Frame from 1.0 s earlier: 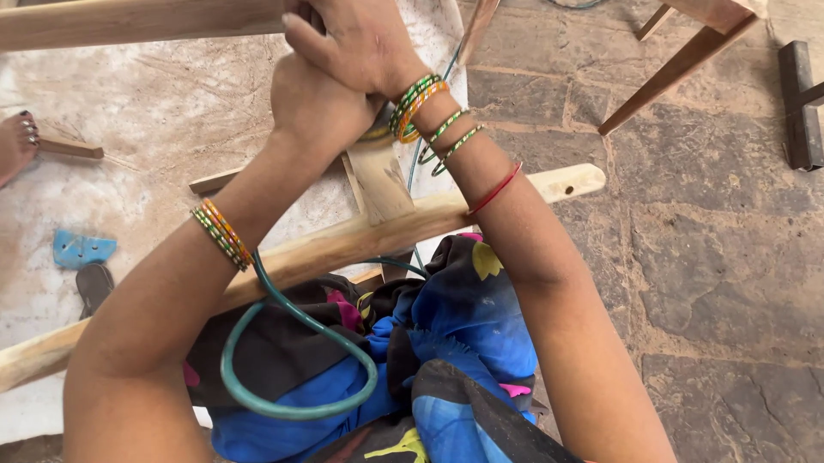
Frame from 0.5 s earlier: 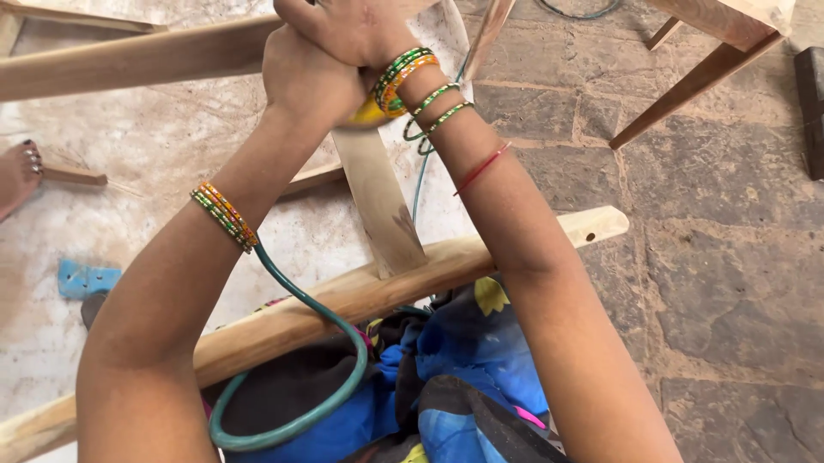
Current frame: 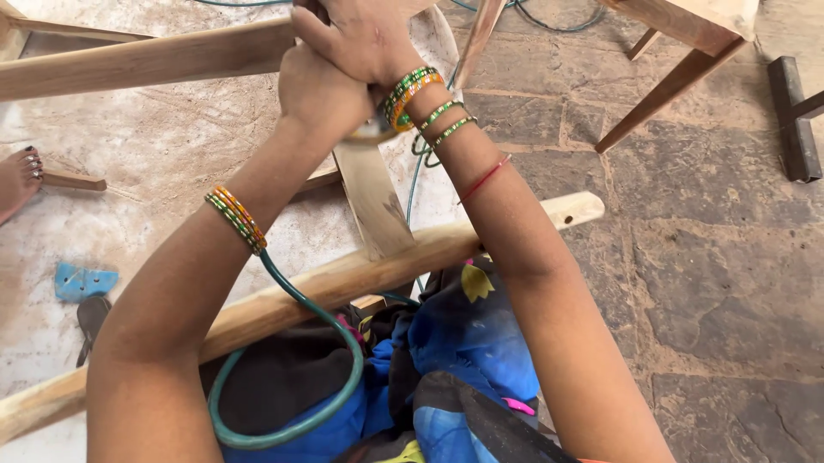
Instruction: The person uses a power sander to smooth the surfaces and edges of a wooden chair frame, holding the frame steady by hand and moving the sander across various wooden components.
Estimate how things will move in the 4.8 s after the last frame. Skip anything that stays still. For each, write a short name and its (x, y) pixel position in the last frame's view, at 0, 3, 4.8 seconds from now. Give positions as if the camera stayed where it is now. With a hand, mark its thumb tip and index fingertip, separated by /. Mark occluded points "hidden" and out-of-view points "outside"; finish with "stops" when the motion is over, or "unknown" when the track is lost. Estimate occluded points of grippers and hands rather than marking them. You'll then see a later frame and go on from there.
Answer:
black and yellow power sander: (360, 98) (341, 79) (297, 48)
green air hose: (350, 354) (349, 338) (314, 308)
left hand: (379, 86)/(351, 67) (357, 59)/(333, 40) (311, 50)/outside

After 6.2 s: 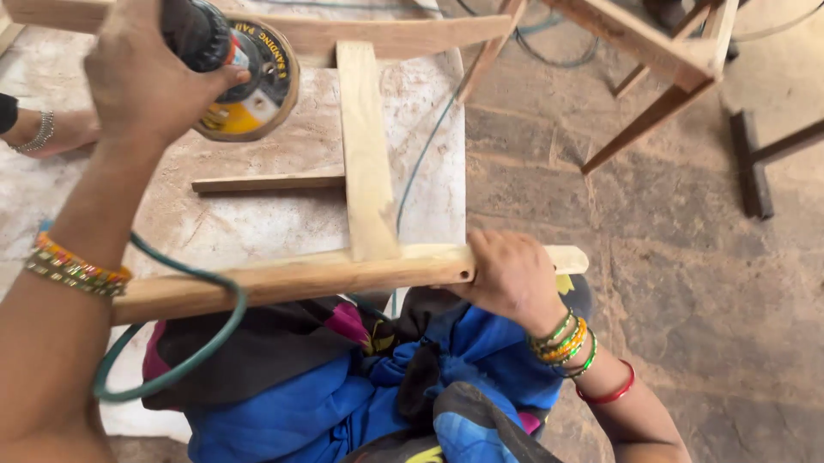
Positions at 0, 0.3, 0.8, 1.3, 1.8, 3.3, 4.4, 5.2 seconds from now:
black and yellow power sander: (229, 64) (286, 74) (347, 96) (380, 97) (359, 84) (359, 130) (376, 143) (397, 114)
wooden chair frame: (364, 157) (357, 152) (342, 185) (363, 184) (362, 187) stops
green air hose: (237, 302) (237, 353) (254, 349) (307, 350) (296, 334) (300, 329) (299, 335) (304, 341)
left hand: (236, 72)/(175, 15) (298, 88)/outside (362, 105)/(323, 26) (392, 97)/(373, 29) (373, 77)/(352, 16) (363, 116)/(330, 62) (362, 123)/(352, 71) (398, 109)/(375, 50)
right hand: (442, 275)/(475, 243) (440, 282)/(469, 251) (434, 295)/(461, 263) (456, 290)/(480, 257) (463, 303)/(486, 261) (295, 89)/(313, 81) (313, 94)/(340, 91) (314, 77)/(339, 69)

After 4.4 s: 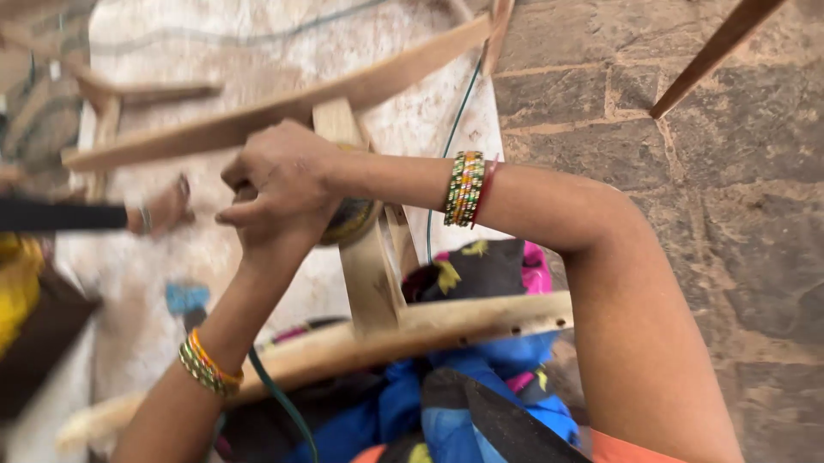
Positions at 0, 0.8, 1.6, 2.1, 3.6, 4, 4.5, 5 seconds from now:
black and yellow power sander: (328, 206) (331, 178) (316, 138) (311, 197) (299, 138) (298, 179) (291, 156) (289, 117)
green air hose: (291, 412) (289, 422) (304, 388) (263, 451) (286, 395) (265, 436) (261, 407) (284, 367)
left hand: (323, 181)/(293, 141) (338, 166)/(292, 124) (330, 121)/(284, 84) (325, 177)/(295, 148) (316, 118)/(275, 88) (317, 164)/(271, 127) (308, 145)/(256, 100) (306, 102)/(264, 71)
right hand: (226, 208)/(263, 184) (225, 190)/(255, 165) (226, 133)/(248, 115) (219, 202)/(245, 176) (210, 140)/(228, 118) (203, 188)/(230, 165) (192, 159)/(208, 133) (195, 114)/(211, 97)

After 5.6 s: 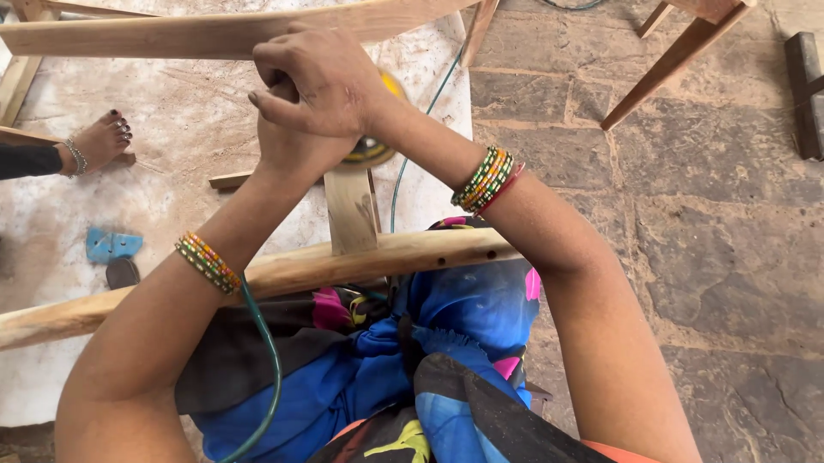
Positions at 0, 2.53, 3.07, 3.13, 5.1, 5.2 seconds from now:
black and yellow power sander: (348, 118) outside outside outside (136, 260) (133, 256)
wooden chair frame: (348, 186) (345, 115) (363, 129) (366, 127) hidden (376, 78)
green air hose: (277, 370) (116, 431) (109, 447) (113, 440) (156, 428) (157, 424)
left hand: (362, 107)/(332, 63) outside outside outside (183, 282)/(52, 254) (183, 278)/(52, 249)
right hand: (263, 103)/(286, 78) (474, 238)/(484, 199) (452, 230)/(458, 203) (450, 222)/(461, 203) unknown

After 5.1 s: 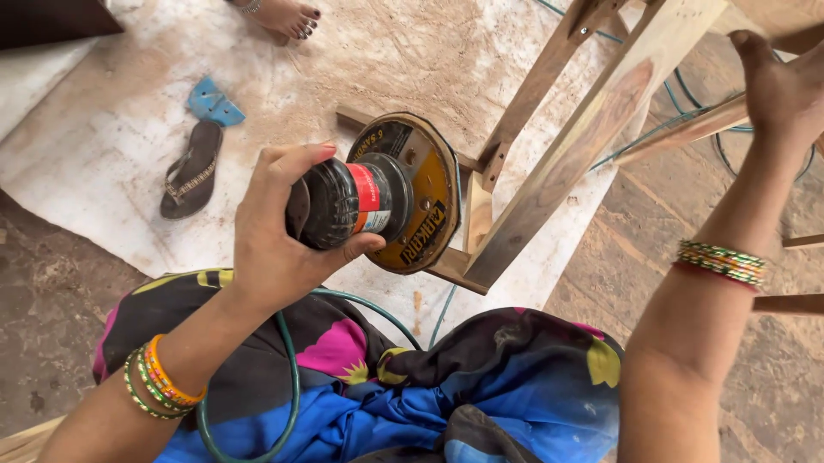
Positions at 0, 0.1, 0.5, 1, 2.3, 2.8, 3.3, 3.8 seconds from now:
black and yellow power sander: (371, 198) (372, 194) (388, 186) (399, 196) (399, 196) (416, 195) (395, 176) (356, 160)
wooden chair frame: hidden (575, 139) (576, 146) (572, 147) (558, 146) (566, 132) (564, 143) (566, 177)
green air hose: (294, 367) (296, 363) (309, 353) (310, 358) (331, 363) (339, 378) (337, 363) (339, 362)
left hand: (381, 240)/(325, 149) (385, 236)/(329, 145) (398, 226)/(344, 133) (407, 236)/(360, 143) (405, 237)/(355, 153) (423, 232)/(372, 146) (406, 216)/(336, 130) (368, 206)/(289, 125)

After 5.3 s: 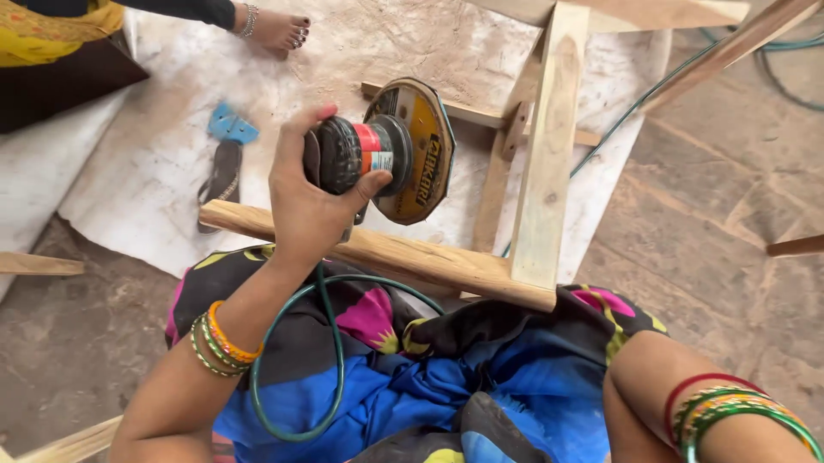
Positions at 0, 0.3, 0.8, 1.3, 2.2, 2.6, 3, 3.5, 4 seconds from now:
black and yellow power sander: (379, 152) (376, 169) (392, 170) (398, 187) (286, 136) (210, 141) (220, 102) (228, 70) outside
green air hose: (336, 341) (333, 351) (345, 350) (352, 359) (377, 308) (360, 305) (387, 289) (472, 155) (403, 170)
left hand: (389, 175)/(329, 112) (385, 193)/(327, 129) (401, 199)/(343, 131) (406, 223)/(342, 147) (212, 111)/(240, 90) (147, 121)/(180, 108) unknown
right hand: (575, 209)/(585, 164) (526, 224)/(533, 177) (500, 228)/(508, 179) (503, 231)/(517, 175) (520, 275)/(547, 206) (420, 318)/(436, 269) (570, 300)/(559, 287) (614, 128)/(599, 110) (461, 197)/(474, 171)

